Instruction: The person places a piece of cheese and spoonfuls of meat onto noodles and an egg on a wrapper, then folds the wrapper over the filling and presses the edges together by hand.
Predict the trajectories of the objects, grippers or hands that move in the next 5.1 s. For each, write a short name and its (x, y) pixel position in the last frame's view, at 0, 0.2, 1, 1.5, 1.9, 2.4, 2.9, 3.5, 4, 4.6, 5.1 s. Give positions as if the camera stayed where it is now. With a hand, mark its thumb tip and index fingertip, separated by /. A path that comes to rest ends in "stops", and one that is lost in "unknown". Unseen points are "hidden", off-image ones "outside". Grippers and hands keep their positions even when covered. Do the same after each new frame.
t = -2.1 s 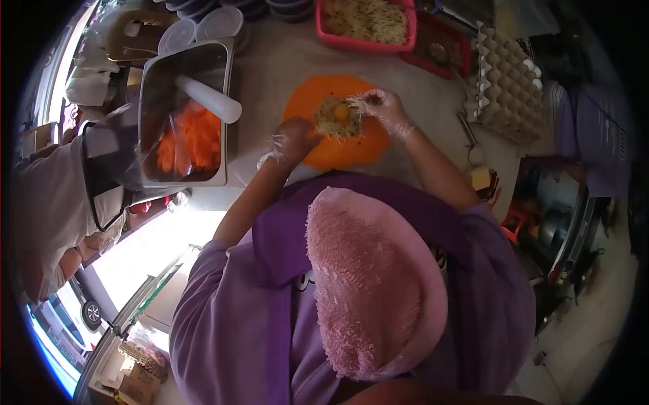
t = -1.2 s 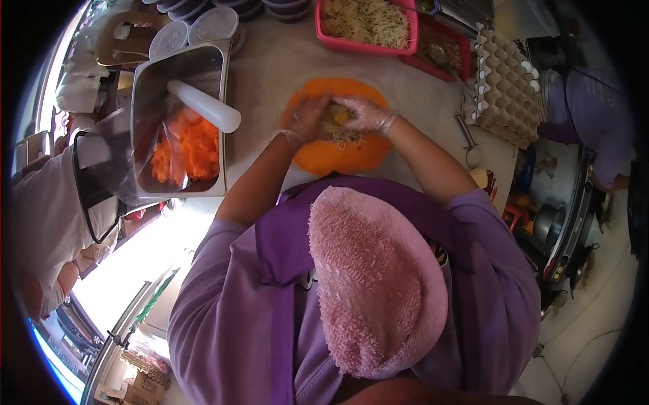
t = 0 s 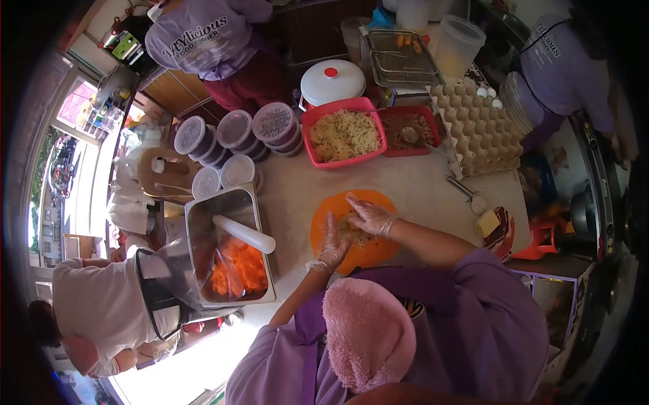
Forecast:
yellow cheese block: (488, 222) (488, 222) (488, 222) (481, 217) (475, 214) (365, 225) (348, 249) (350, 248) (337, 242) (314, 248) (317, 247)
left hand: (352, 237)/(329, 212) (352, 235)/(331, 216) (345, 233)/(343, 224) (349, 241)/(355, 229) (356, 242)/(361, 230) (384, 242)/(378, 206) (365, 255)/(364, 241) (358, 250)/(355, 235) (339, 243)/(329, 229) (321, 256)/(306, 238) (324, 252)/(308, 237)
right hand: (352, 221)/(349, 196) (346, 223)/(346, 202) (378, 221)/(378, 211) (466, 212)/(477, 195) (470, 220)/(493, 209) (375, 244)/(382, 193) (349, 248)/(349, 241) (351, 243)/(348, 236) (357, 220)/(354, 215) (359, 221)/(352, 212) (351, 219)/(355, 219)

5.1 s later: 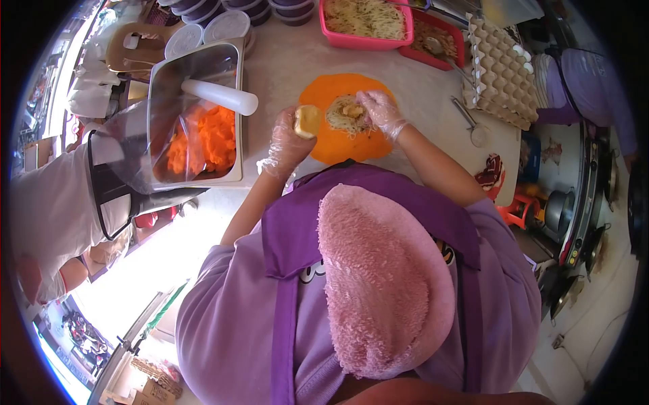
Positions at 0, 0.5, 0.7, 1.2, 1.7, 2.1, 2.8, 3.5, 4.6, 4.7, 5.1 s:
yellow cheese block: (307, 120) (334, 124) (335, 123) (340, 119) (313, 118) (314, 118) (332, 140) (336, 128) (334, 132) (335, 136) (336, 140)
left hand: (312, 130)/(298, 107) (343, 127)/(337, 108) (340, 123)/(334, 104) (336, 121)/(332, 101) (316, 123)/(304, 104) (315, 124)/(304, 103) (329, 154)/(341, 128) (338, 146)/(343, 124) (325, 149)/(335, 124) (326, 153)/(338, 129) (330, 158)/(345, 131)
right hand: (354, 99)/(356, 102) (335, 122)/(332, 117) (335, 120)/(334, 112) (343, 112)/(341, 104) (360, 101)/(358, 93) (354, 114)/(351, 106) (336, 134)/(325, 128) (337, 120)/(332, 111) (341, 125)/(325, 120) (342, 133)/(325, 125) (335, 134)/(326, 128)

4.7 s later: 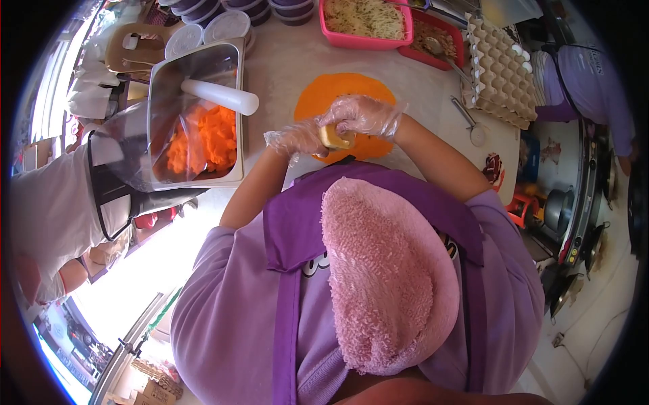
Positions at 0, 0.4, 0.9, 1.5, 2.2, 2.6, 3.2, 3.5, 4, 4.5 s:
yellow cheese block: (336, 136) (337, 140) (314, 134) (317, 139) (311, 140) (315, 130) (323, 120) (327, 119) (307, 109) (300, 111)
left hand: (327, 153)/(338, 128) (331, 157)/(345, 131) (311, 158)/(322, 130) (313, 159)/(322, 133) (308, 160)/(318, 134) (316, 147)/(321, 121) (319, 122)/(320, 101) (322, 123)/(322, 102) (304, 119)/(301, 93) (305, 120)/(298, 99)
right hand: (342, 132)/(325, 124) (336, 133)/(327, 127) (363, 93)/(362, 89) (355, 100)/(347, 96) (337, 89)/(335, 87) (359, 91)/(353, 90) (329, 121)/(327, 118) (330, 121)/(329, 115) (363, 105)/(361, 101) (360, 107)/(349, 102)

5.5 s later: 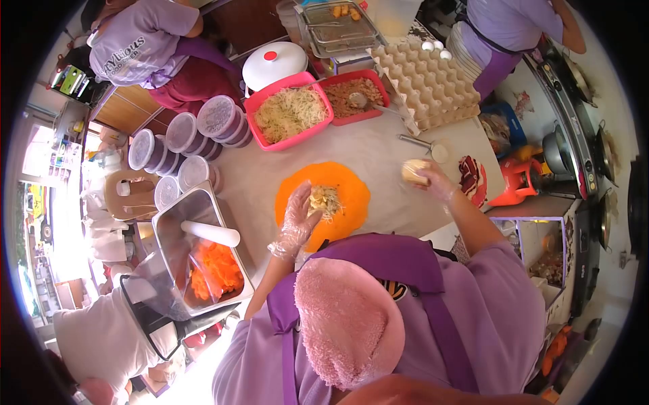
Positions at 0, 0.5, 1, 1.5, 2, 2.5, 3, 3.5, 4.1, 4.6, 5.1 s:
metal spoon: (363, 101) (363, 101) (361, 99) (341, 95) (336, 85) (338, 99) (339, 81) (338, 98) (335, 85) (332, 96) (330, 93)
left hand: (320, 216)/(307, 185) (302, 218)/(289, 195) (281, 232)/(270, 221) stops
right hand: (416, 171)/(417, 161) (402, 120)/(402, 108) (384, 110)/(382, 110) (361, 95)/(360, 94) (357, 87)/(359, 90) (355, 99)/(354, 99) (357, 82)/(361, 84) (356, 102)/(357, 102) (360, 90)/(360, 96) (344, 97)/(347, 101) (348, 100)/(349, 100)

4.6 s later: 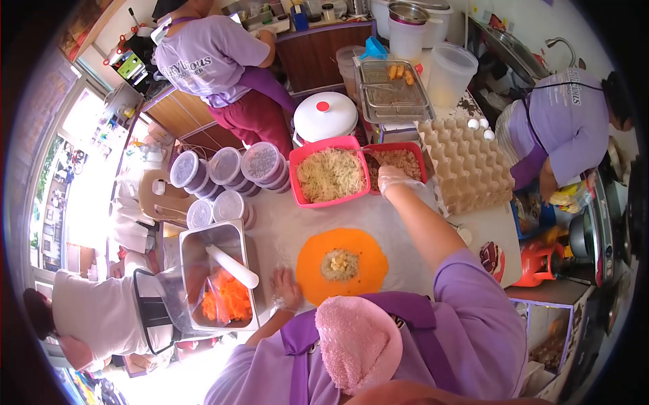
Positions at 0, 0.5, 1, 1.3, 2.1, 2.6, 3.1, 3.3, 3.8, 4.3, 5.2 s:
metal spoon: (373, 164) (372, 163) (373, 162) (376, 161) (379, 165) (384, 183) (387, 179) (392, 176) (391, 180) (385, 181) (380, 182)
right hand: (384, 171)/(386, 174) (387, 175)/(388, 174) (390, 175)/(389, 173) (394, 173)/(394, 172) (399, 173)/(397, 175) (402, 183)/(400, 182) (409, 176)/(408, 174) (412, 178)/(411, 173) (409, 179)/(407, 178) (401, 181)/(398, 179) (395, 185)/(393, 185)

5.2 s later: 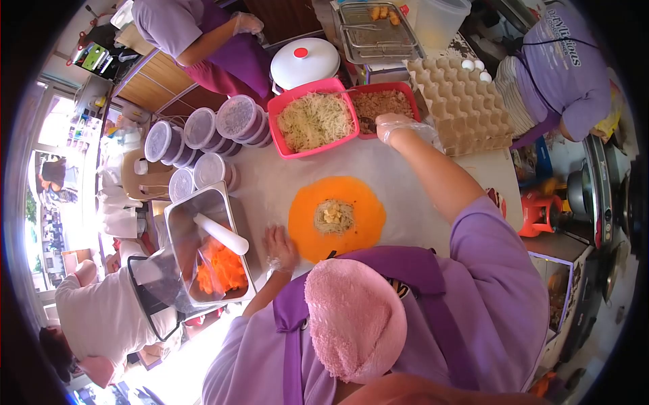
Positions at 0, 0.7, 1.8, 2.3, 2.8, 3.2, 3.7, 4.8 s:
metal spoon: (370, 125) hidden (384, 110) (390, 112) (345, 196) (346, 206) (343, 206) (350, 202)
right hand: (387, 127)/(384, 127) (390, 128)/(385, 129) (399, 122)/(394, 121) (404, 123)/(399, 122) (368, 193)/(363, 192) (363, 205)/(357, 204) (364, 206)/(358, 204) (378, 202)/(368, 201)

